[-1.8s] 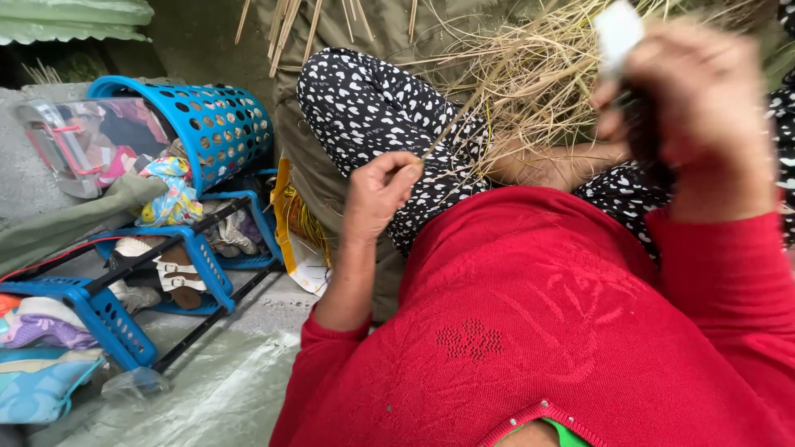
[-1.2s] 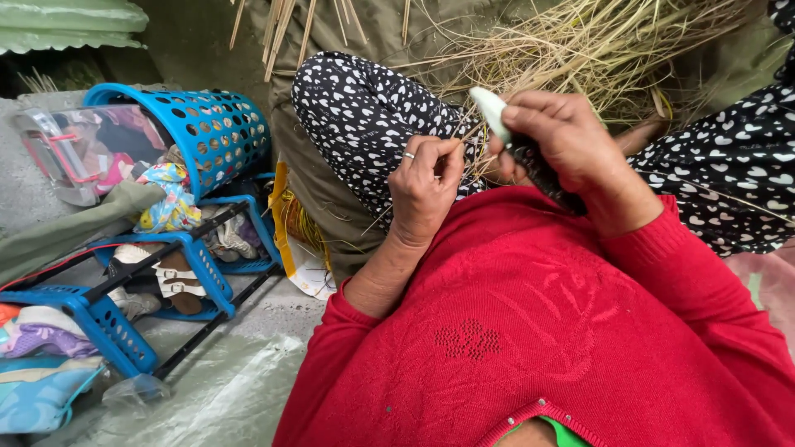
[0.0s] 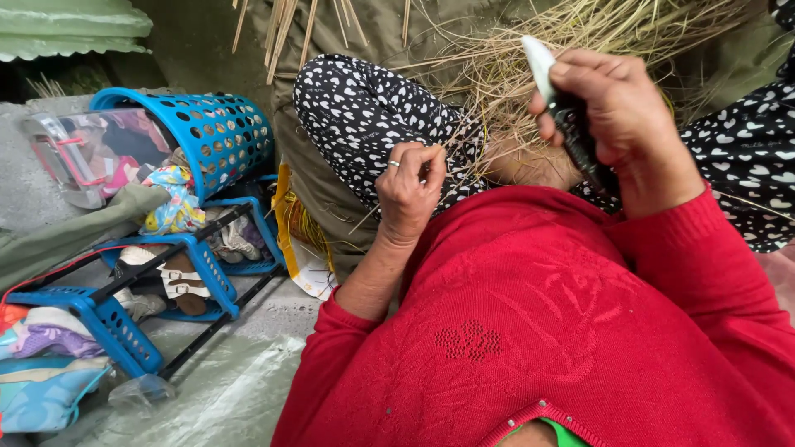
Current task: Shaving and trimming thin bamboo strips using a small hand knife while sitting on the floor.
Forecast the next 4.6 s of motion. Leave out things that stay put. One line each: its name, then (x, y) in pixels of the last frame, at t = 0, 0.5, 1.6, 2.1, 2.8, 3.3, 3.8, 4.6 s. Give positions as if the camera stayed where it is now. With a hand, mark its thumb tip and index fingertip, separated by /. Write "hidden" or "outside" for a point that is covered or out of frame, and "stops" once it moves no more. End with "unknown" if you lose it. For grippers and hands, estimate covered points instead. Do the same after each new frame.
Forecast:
folding knife with dark handle: (566, 112) (646, 68) (521, 147) (553, 132) (545, 147) (594, 106) (576, 111) (592, 95)
thin bamboo strip: (512, 99) (506, 89) (485, 144) (521, 143) (511, 147) (536, 107) (520, 108) (532, 95)
left hand: (433, 151)/(433, 148) (379, 165)/(378, 162) (459, 156)/(464, 150) (452, 181)/(460, 174) (455, 184)/(464, 175) (426, 203)/(433, 196) (436, 193)/(444, 185) (420, 180)/(422, 174)
right hand: (554, 72)/(536, 70) (655, 0)/outside (513, 114)/(499, 117) (544, 103)/(533, 110) (532, 125)/(508, 116) (596, 72)/(573, 56) (566, 75)/(546, 66) (583, 56)/(565, 47)

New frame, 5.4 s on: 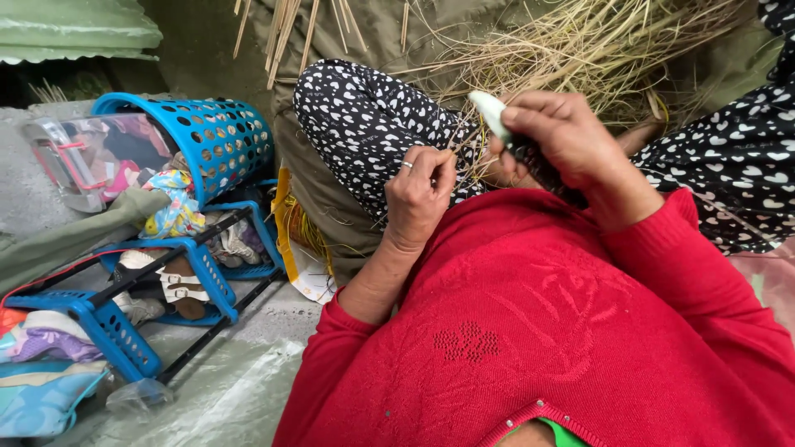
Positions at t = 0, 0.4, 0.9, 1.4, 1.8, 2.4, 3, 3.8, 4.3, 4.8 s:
folding knife with dark handle: (522, 148) (601, 90) (546, 129) (608, 90) (540, 133) (542, 153) (553, 143) (535, 164) (607, 109) (726, 78)
thin bamboo strip: (484, 129) (520, 88) (507, 108) (526, 92) (500, 115) (507, 154) (519, 147) (495, 161) (554, 113) (486, 96)
left hand: (446, 155)/(446, 155) (408, 167)/(411, 164) (421, 168)/(422, 163) (401, 169)/(404, 165) (444, 177)/(441, 165) (465, 175)/(474, 174) (462, 186)/(470, 181) (457, 189)/(466, 190) (444, 202)/(451, 203) (414, 190)/(418, 187)
right hand: (506, 113)/(497, 122) (597, 46)/(580, 41) (540, 87)/(520, 82) (607, 41)/(584, 31) (525, 98)/(518, 111) (530, 126)/(514, 132) (543, 118)/(521, 113) (531, 140)/(509, 140) (601, 81)/(582, 77) (745, 71)/(734, 18)

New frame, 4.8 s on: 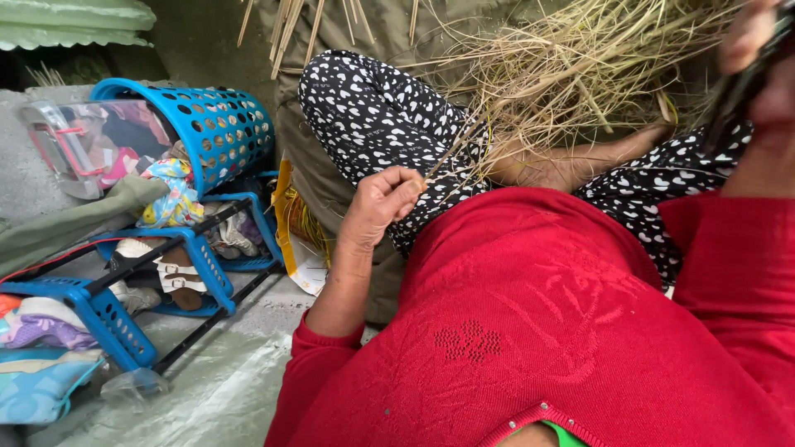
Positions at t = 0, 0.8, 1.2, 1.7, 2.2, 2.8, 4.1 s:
folding knife with dark handle: (743, 82) (551, 152) (650, 86) (581, 100) (590, 100) (590, 100) (596, 96)
thin bamboo strip: (497, 93) (517, 153) (550, 107) (476, 42) (660, 37) (664, 43) (576, 41)
left hand: (420, 187)/(424, 184) (468, 187)/(473, 186) (413, 206)/(418, 202) (424, 126)/(426, 116) (529, 121)/(531, 118) (477, 135)/(475, 137) (509, 135)/(510, 133)
right hand: (763, 75)/(754, 20) (545, 129)/(527, 128) (654, 39)/(634, 33) (589, 66)/(575, 57) (606, 66)/(596, 65) (655, 42)/(655, 38) (611, 79)/(602, 64)

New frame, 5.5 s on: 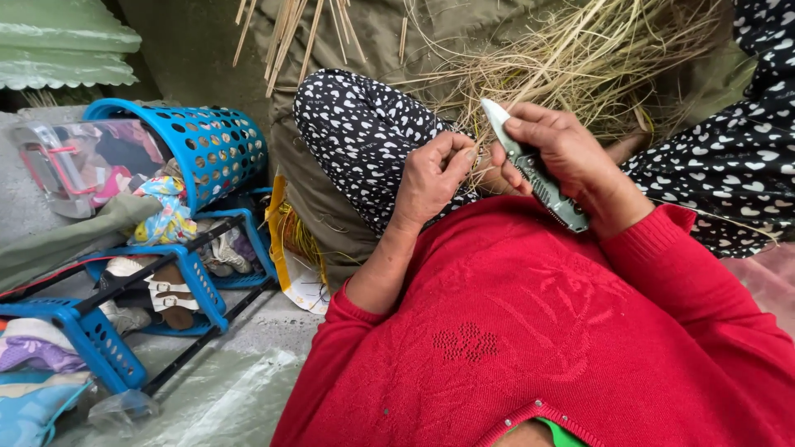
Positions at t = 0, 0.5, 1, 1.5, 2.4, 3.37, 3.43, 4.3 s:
folding knife with dark handle: (524, 161) (531, 156) (577, 127) (639, 85) (542, 140) (483, 190) (483, 189) (507, 167)
thin bamboo strip: (544, 68) (535, 89) (530, 108) (520, 117) (515, 115) (494, 83) (499, 84) (515, 94)
left hand: (472, 154)/(477, 152) (441, 187)/(446, 184) (407, 217)/(412, 214) (387, 231)/(392, 227) (447, 185)/(454, 185) (438, 175)/(446, 176) (441, 177)/(448, 177) (438, 180)/(441, 183)
right hand: (518, 124)/(500, 114) (523, 117)/(511, 122) (570, 89)/(551, 84) (630, 33)/(609, 25) (530, 110)/(519, 115) (466, 163)/(449, 155) (465, 161)/(450, 161) (488, 133)/(481, 148)

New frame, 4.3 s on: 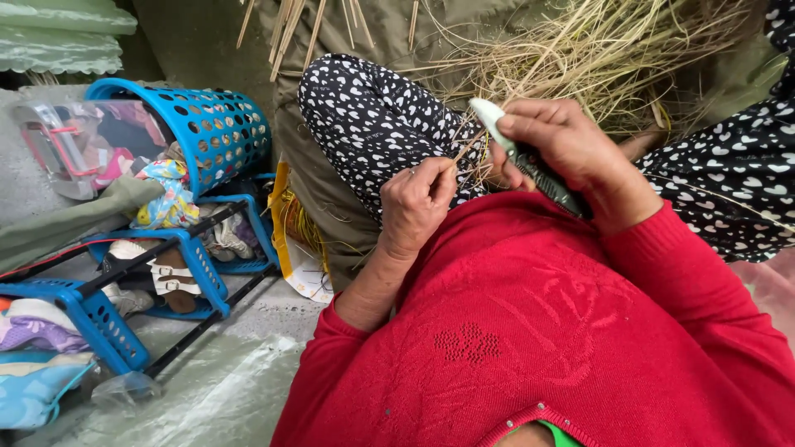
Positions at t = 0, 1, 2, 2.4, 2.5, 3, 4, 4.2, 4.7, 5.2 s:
folding knife with dark handle: (522, 155) (656, 75) (605, 87) (533, 151) (540, 142) (576, 106) (515, 144) (556, 114) (679, 60) (624, 78)
thin bamboo strip: (534, 77) outside (561, 70) (552, 45) (556, 46) (545, 78) (539, 74) (526, 79) (434, 68) (555, 65)
left hand: (448, 167)/(451, 170) (52, 191)/(38, 172) (480, 138)/(489, 138) (490, 132)/(497, 142) (485, 139)/(494, 148) (457, 178)/(461, 182) (449, 149)/(452, 150) (442, 157)/(446, 157) (370, 163)/(373, 157) (496, 104)/(497, 97)
right hand: (503, 118)/(495, 134) (673, 2)/outside (597, 38)/(579, 27) (515, 115)/(497, 123) (525, 112)/(507, 117) (567, 71)/(546, 71) (504, 114)/(487, 115) (540, 83)/(519, 82) outside (612, 87)/(608, 70)

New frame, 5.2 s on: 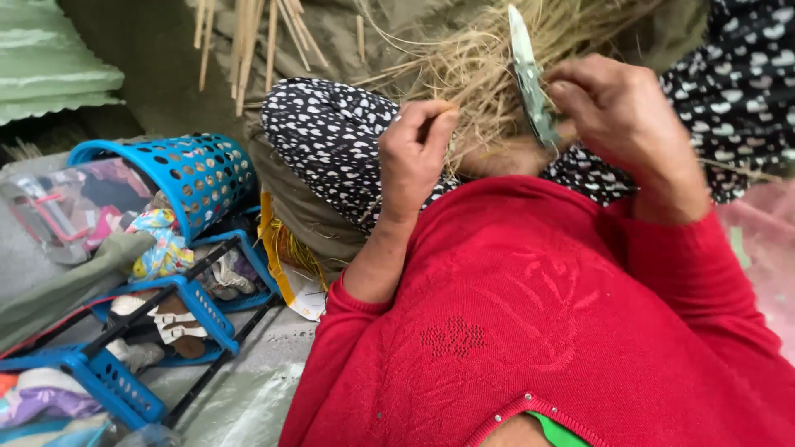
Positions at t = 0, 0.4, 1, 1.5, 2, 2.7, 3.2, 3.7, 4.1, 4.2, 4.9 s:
thin bamboo strip: (503, 81) (610, 55) (746, 80) (748, 62) (666, 83) (621, 109) (711, 131) hidden hidden hidden (382, 140)
left hand: (453, 121)/(453, 114) (520, 112)/(531, 100) (545, 131)/(548, 127) (533, 129)/(540, 123) (541, 108)/(546, 105) (579, 41)/(576, 8) (710, 57)/(731, 42) (735, 178)/(759, 175) (617, 127)/(628, 129) (544, 115)/(551, 110) (277, 152)/(294, 139)
right hand: (561, 95)/(556, 80) (618, 181)/(630, 183) (588, 201)/(586, 196) (587, 223)/(599, 217) (623, 206)/(614, 193) (691, 204)/(678, 180) (728, 227)/(721, 215) (730, 202)/(724, 188) (625, 152)/(618, 141) (557, 128)/(547, 123) (463, 139)/(452, 137)

